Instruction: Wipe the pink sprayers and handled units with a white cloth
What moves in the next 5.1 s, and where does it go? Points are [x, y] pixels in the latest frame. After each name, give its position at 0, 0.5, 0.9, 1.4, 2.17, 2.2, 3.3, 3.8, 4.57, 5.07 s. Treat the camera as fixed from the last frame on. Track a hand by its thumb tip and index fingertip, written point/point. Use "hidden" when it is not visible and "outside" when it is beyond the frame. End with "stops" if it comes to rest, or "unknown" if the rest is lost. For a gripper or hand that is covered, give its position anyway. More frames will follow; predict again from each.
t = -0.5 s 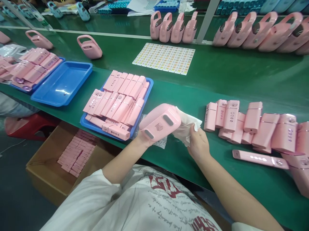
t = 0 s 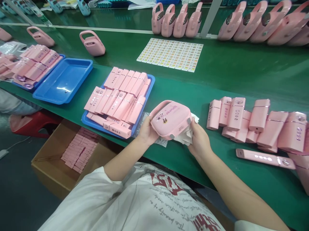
pink handled unit: [171, 119] [172, 115] [171, 116] [172, 132] [165, 120] [165, 120] [194, 98] [194, 96] stops
pink handled unit: [94, 44] [94, 44] [94, 44] [94, 44] [94, 44] [94, 44] [94, 44] [110, 38] [122, 37] [170, 121]
white cloth: [187, 133] [177, 136] [190, 127] [190, 117] [194, 126] [199, 125] [203, 130] [202, 127] [201, 126] [200, 120]
left hand: [157, 114]/[163, 109] [160, 113]/[160, 112] [157, 111]/[163, 106] [156, 115]/[162, 117] [153, 114]/[154, 112] [154, 114]/[155, 112] [209, 92]/[199, 90] [123, 41]/[119, 37] [122, 33]/[123, 27] [163, 107]/[168, 114]
right hand: [191, 117]/[181, 118] [183, 123]/[175, 121] [192, 117]/[187, 117] [187, 121]/[179, 114] [192, 119]/[194, 120] [197, 118]/[198, 117] [202, 118]/[205, 116] [202, 119]/[204, 114] [202, 116]/[205, 110] [200, 118]/[204, 108]

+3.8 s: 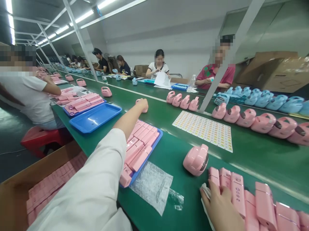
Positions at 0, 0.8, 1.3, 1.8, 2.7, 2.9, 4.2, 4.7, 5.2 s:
pink handled unit: [196, 160] [196, 160] [196, 160] [198, 160] [169, 116] [171, 117] [210, 150] stops
pink handled unit: [143, 106] [150, 105] [172, 179] [169, 192] [169, 192] [169, 192] [166, 176] [167, 177] [168, 184]
white cloth: [206, 199] [205, 196] [203, 188] [204, 191] [182, 145] hidden [175, 182] [177, 179] [185, 180]
pink rectangular sprayer: [214, 176] [214, 176] [214, 176] [219, 181] [183, 125] [216, 163] stops
left hand: [150, 107]/[147, 104] [151, 104]/[152, 101] [168, 164]/[171, 172] [208, 160]/[207, 147] [173, 111]/[171, 107] [177, 112]/[174, 109] [165, 171]/[171, 167] [163, 167]/[167, 166] [159, 178]/[165, 174]
right hand: [205, 187]/[208, 182] [204, 184]/[208, 177] [203, 186]/[206, 175] [205, 190]/[206, 174] [180, 137]/[183, 133] unknown

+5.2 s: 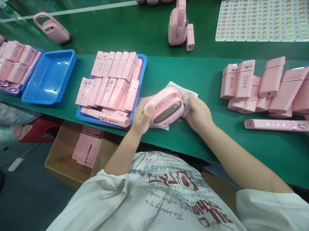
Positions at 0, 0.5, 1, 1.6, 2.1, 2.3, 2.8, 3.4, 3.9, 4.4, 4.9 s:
pink handled unit: [165, 108] [163, 111] [165, 122] [175, 102] [185, 64] [183, 70] [187, 89] [188, 89] [177, 84] [197, 89] [202, 24]
white cloth: [182, 95] [184, 97] [176, 99] [153, 113] [204, 84] [203, 84] [236, 72] [186, 112] [190, 104] [252, 73] [238, 84]
pink rectangular sprayer: [244, 80] [244, 80] [244, 80] [244, 80] [244, 80] [244, 80] [244, 80] [244, 80] [244, 80] [244, 80] [248, 71]
left hand: [152, 104]/[159, 100] [143, 107]/[153, 101] [168, 122]/[171, 100] [158, 112]/[163, 109] [163, 58]/[187, 60] [158, 62]/[189, 64] [168, 73]/[197, 75] [175, 70]/[188, 70] [166, 70]/[167, 64] [204, 101]/[206, 92] [211, 23]/[209, 19]
right hand: [191, 93]/[173, 92] [194, 94]/[173, 93] [175, 126]/[163, 109] [153, 134]/[144, 127] [191, 108]/[183, 89] [191, 107]/[196, 87] [227, 105]/[220, 65] [200, 84]/[188, 81] [190, 92]/[188, 93] [238, 73]/[240, 75] [235, 90]/[246, 77]

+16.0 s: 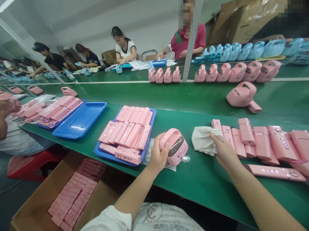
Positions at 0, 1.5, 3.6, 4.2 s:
pink handled unit: [174, 147] [172, 136] [179, 150] [176, 140]
white cloth: [205, 140] [173, 146] hidden [178, 149]
left hand: [167, 143]/[165, 134] [161, 145]/[164, 141] [165, 145]/[173, 139] [165, 143]/[173, 138]
right hand: [208, 134]/[205, 132] [174, 155]/[168, 142] unknown

